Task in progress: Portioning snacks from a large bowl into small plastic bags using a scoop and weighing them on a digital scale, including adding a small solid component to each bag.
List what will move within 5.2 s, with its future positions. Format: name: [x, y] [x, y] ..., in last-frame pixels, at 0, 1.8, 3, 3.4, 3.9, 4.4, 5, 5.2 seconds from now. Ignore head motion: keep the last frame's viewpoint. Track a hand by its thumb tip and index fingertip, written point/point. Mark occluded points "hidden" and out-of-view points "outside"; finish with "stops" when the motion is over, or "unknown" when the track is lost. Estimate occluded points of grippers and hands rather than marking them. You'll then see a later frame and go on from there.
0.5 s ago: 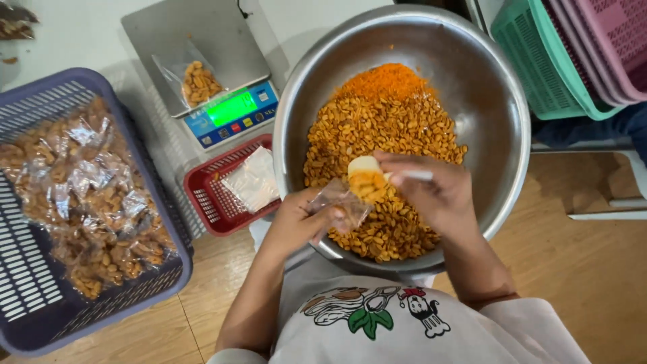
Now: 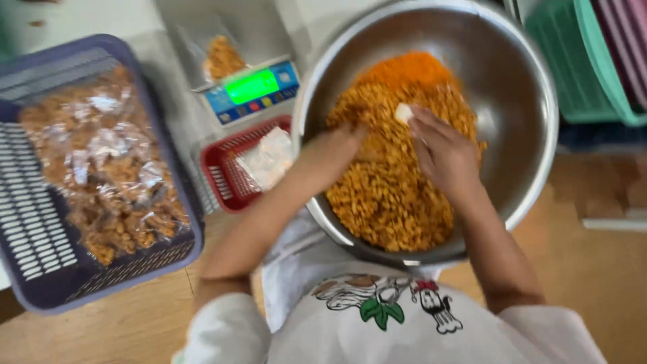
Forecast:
small white plastic scoop: [404, 115] [484, 146] [455, 183] [598, 196] [416, 205] [407, 184] [447, 144] [425, 157]
small clear snack bag: [368, 148] [215, 59] [224, 58] stops
small clear snack bag: hidden hidden hidden [266, 159] [274, 164] [362, 204] [385, 167] [394, 148]
left hand: [348, 151]/[365, 132] [216, 54]/[216, 44] [270, 166]/[263, 150] [268, 163]/[261, 144] [251, 163]/[247, 159] [364, 204]/[366, 203] [402, 185]/[397, 154] [405, 171]/[401, 135]
right hand: [416, 139]/[408, 120] [490, 169]/[499, 155] [462, 189]/[458, 181] [617, 208]/[615, 198] [428, 208]/[423, 200] [426, 184]/[424, 174] [444, 168]/[442, 166] [433, 173]/[433, 171]

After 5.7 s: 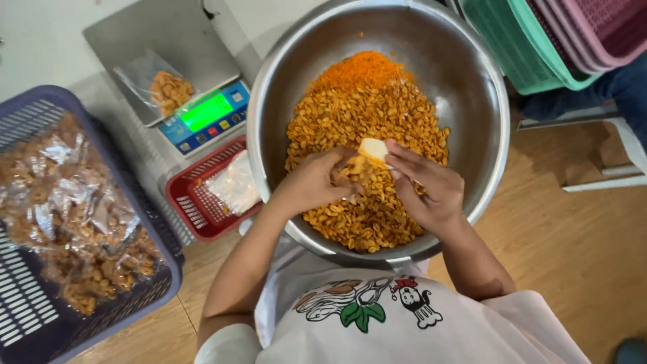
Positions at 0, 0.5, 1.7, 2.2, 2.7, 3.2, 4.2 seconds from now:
small white plastic scoop: [375, 153] [423, 153] [370, 166] [366, 174] [357, 166] [402, 154] [379, 189]
small clear snack bag: [354, 172] hidden [211, 112] [107, 65] [338, 189] [162, 80] [168, 77]
left hand: [359, 190]/[357, 159] [155, 98]/[141, 87] [219, 127]/[212, 120] [73, 76]/[79, 82] [338, 209]/[339, 163] [148, 79]/[146, 77] [238, 171]/[236, 168]
right hand: [394, 171]/[386, 162] [437, 161]/[440, 146] [381, 176]/[378, 170] [383, 177]/[375, 168] [380, 175]/[373, 162] [418, 164]/[411, 154] [400, 193]/[396, 193]

